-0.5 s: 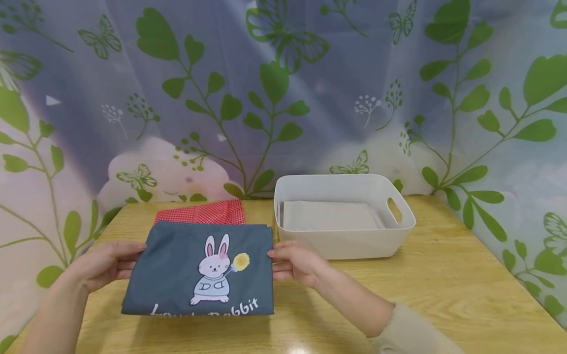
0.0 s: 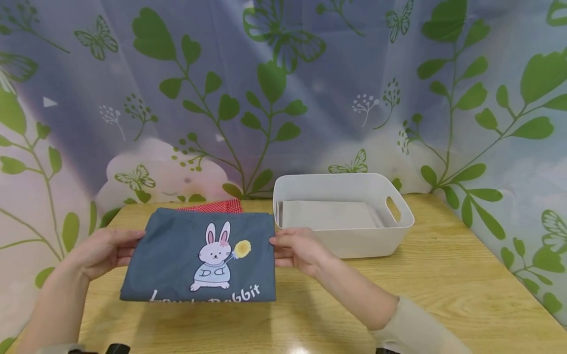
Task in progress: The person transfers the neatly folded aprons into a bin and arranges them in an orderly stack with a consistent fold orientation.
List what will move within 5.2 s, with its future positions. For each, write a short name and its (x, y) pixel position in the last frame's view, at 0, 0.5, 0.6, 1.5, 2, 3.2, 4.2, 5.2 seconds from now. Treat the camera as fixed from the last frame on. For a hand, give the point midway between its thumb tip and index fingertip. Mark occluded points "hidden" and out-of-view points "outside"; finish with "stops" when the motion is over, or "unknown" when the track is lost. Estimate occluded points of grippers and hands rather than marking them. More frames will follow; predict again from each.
dark blue apron with rabbit print: (205, 254) (215, 235) (218, 228) (256, 210) (285, 207) (327, 200) (351, 195) (319, 218)
right hand: (269, 239) (279, 218) (281, 214) (312, 198) (333, 193) (362, 185) (379, 183) (379, 180)

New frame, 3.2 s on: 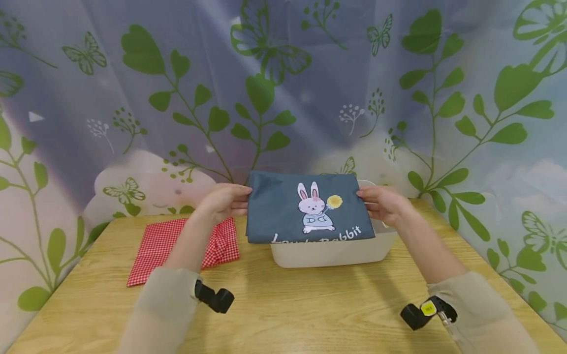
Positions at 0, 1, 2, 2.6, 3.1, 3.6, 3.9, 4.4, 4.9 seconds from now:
dark blue apron with rabbit print: (307, 206) (333, 200) (305, 222) stops
left hand: (254, 191) (278, 189) (278, 194) (270, 205) (249, 224) (232, 228) (214, 231) (181, 236) (163, 231)
right hand: (350, 191) (368, 188) (368, 186) (346, 198) (333, 209) (321, 215) (306, 215) (273, 214) (234, 218)

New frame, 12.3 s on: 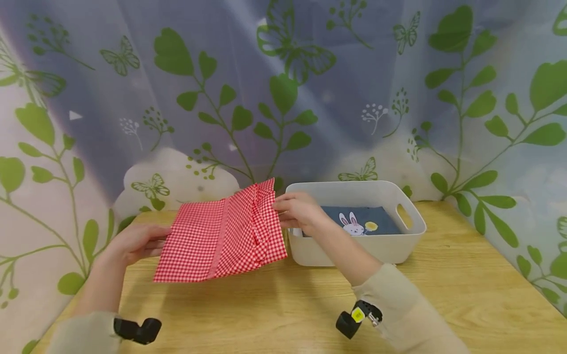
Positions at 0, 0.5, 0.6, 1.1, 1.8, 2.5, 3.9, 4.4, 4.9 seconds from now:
red gingham apron: (223, 235) (246, 232) (250, 232) (263, 230) (279, 229) (295, 224) (332, 212) (339, 205) hidden
left hand: (180, 227) (199, 224) (202, 224) (211, 218) (224, 217) (240, 211) (276, 198) (285, 193) unknown
right hand: (273, 202) (298, 201) (302, 201) (319, 202) (335, 207) (350, 206) (382, 196) (385, 189) unknown

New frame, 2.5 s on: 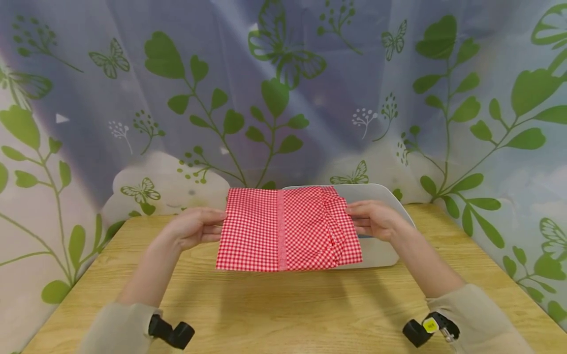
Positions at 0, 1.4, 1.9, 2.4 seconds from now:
red gingham apron: (287, 227) (324, 215) (331, 208) hidden
left hand: (232, 214) (268, 201) (277, 196) unknown
right hand: (341, 208) (373, 198) (375, 192) unknown

